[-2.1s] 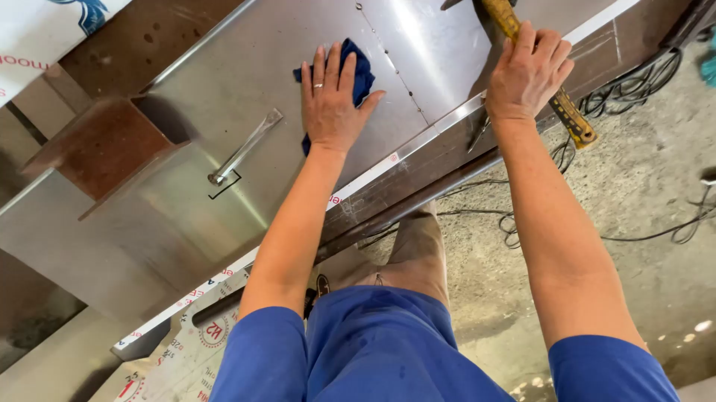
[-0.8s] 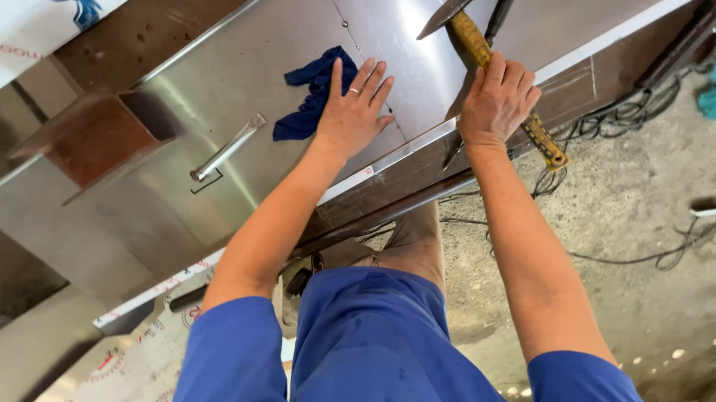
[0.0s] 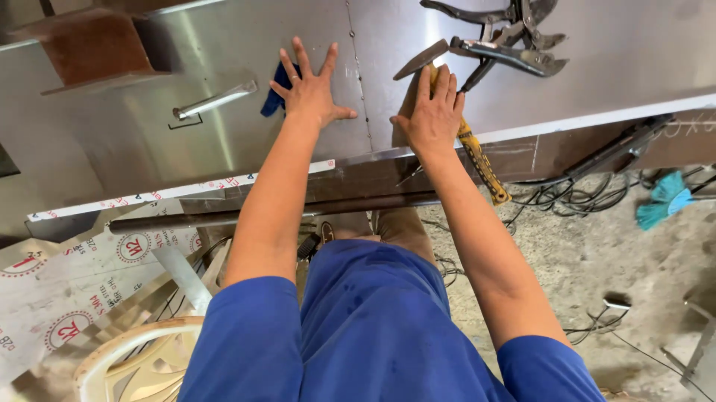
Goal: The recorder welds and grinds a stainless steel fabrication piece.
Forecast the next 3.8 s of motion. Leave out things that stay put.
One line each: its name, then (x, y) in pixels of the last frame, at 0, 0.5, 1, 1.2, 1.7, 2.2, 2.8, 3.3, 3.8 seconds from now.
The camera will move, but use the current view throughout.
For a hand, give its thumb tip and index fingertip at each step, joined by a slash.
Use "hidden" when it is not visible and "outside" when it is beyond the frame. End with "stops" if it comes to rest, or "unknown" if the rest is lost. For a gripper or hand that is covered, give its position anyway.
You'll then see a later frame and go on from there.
left hand: (354, 118)/(331, 41) (363, 121)/(344, 44) (339, 154)/(318, 149) (335, 166)/(319, 169) (370, 150)/(359, 157) (382, 135)/(374, 148) (401, 156)/(379, 152) (387, 132)/(370, 144) (379, 137)/(371, 151)
right hand: (393, 122)/(430, 66) (402, 127)/(439, 66) (407, 165)/(435, 140) (407, 176)/(431, 142) (414, 182)/(429, 145) (437, 145)/(439, 136) (435, 112)/(438, 108) (438, 109)/(438, 104) (428, 108)/(429, 105)

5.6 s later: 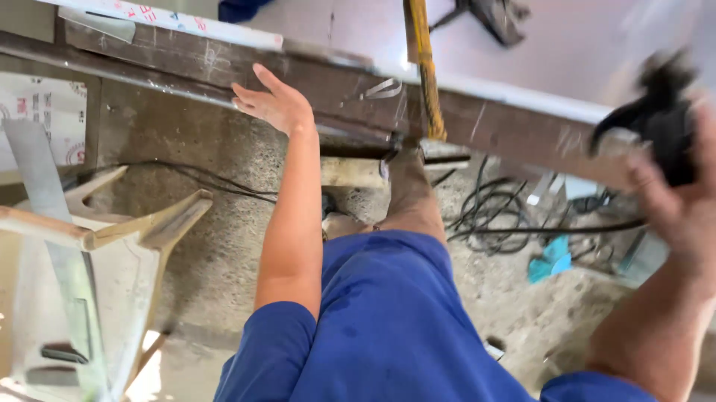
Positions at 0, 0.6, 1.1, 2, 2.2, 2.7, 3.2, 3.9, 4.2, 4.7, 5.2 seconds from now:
black welding electrode holder: hidden (500, 20) outside outside (360, 2) stops
left hand: (259, 65)/(233, 85) (230, 41)/(210, 79) (227, 36)/(216, 72) (223, 18)/(218, 66) (224, 19)/(218, 65) (227, 21)/(219, 67) (229, 19)/(220, 64) (231, 20)/(221, 66) (232, 21)/(220, 65) (232, 23)/(221, 67) (233, 24)/(226, 74)

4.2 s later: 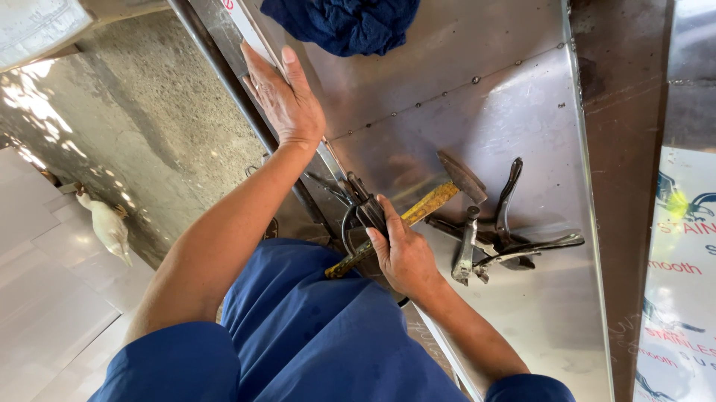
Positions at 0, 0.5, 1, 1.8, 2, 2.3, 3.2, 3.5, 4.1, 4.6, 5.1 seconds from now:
black welding electrode holder: (368, 210) (368, 208) (370, 208) (374, 207) (375, 208) (377, 208) (381, 205) (383, 206) (380, 204) (381, 206) (386, 208)
right hand: (371, 230)/(385, 193) (371, 229)/(385, 192) (374, 229)/(387, 192) (376, 228)/(390, 193) (380, 231)/(390, 199) (379, 230)/(393, 194) (383, 227)/(398, 192) (384, 228)/(399, 192) (382, 225)/(397, 190) (384, 225)/(399, 190) (388, 228)/(405, 196)

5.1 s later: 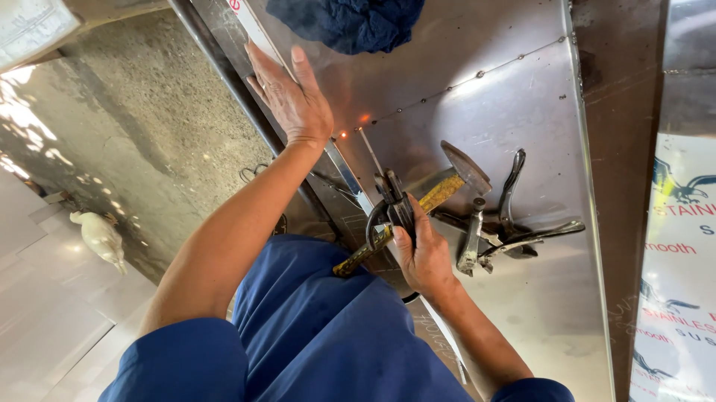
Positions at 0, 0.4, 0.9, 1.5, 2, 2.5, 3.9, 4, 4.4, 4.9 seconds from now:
dark blue cloth rag: (349, 22) (349, 22) (349, 22) (349, 22) (343, 67) (347, 137) (350, 147) (348, 151) (340, 140) (344, 151)
black welding electrode holder: (398, 209) (456, 264) (483, 333) (446, 340) (430, 341) stops
right hand: (398, 228)/(414, 196) (441, 266)/(467, 254) (469, 291)/(488, 303) (444, 256)/(466, 267) (340, 103)/(327, 80) (342, 171)/(325, 150) (348, 171)/(330, 154) (344, 172)/(332, 152) (324, 171)/(331, 150) (342, 172)/(340, 144)

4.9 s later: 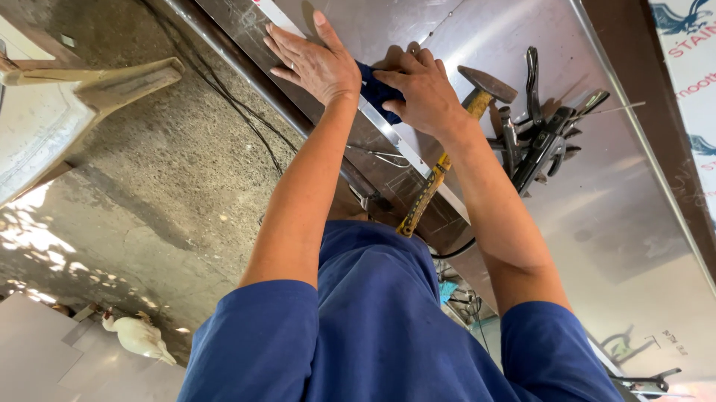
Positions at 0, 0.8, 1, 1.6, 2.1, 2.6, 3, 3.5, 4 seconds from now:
dark blue cloth rag: (377, 92) (376, 106) (396, 69) (366, 52) (395, 38) (387, 46) (424, 71) stops
black welding electrode holder: (545, 145) (545, 145) (545, 145) (545, 145) (545, 145) (545, 145) (545, 145) (520, 171) (523, 216)
left hand: (321, 20)/(269, 27) (321, 19)/(266, 26) (319, 19)/(265, 26) (299, 11)/(246, 24) (315, 15)/(260, 23) (315, 13)/(260, 20) (321, 19)/(265, 23) (336, 78)/(308, 46) (296, 75)/(283, 53)
right hand: (382, 106)/(374, 79) (384, 106)/(376, 99) (421, 73)/(410, 64) (396, 52)/(384, 47) (421, 57)/(414, 32) (416, 62)/(410, 44) (416, 105)/(424, 93) (511, 186)/(530, 188) (500, 205)/(510, 205)

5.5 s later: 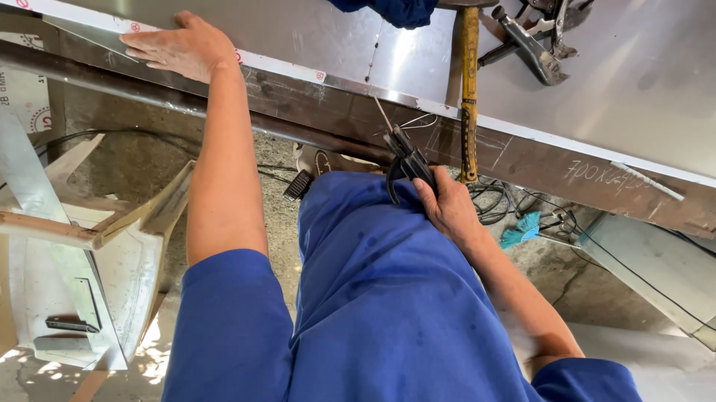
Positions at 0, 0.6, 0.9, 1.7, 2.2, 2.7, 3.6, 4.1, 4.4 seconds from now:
black welding electrode holder: (412, 163) (413, 138) (409, 123) (394, 110) (390, 106) stops
left hand: (170, 19)/(120, 36) (331, 20)/(317, 47) (329, 23)/(315, 50) stops
right hand: (417, 183)/(425, 174) (416, 172)/(423, 168) (411, 172)/(420, 164) (403, 166)/(424, 164) stops

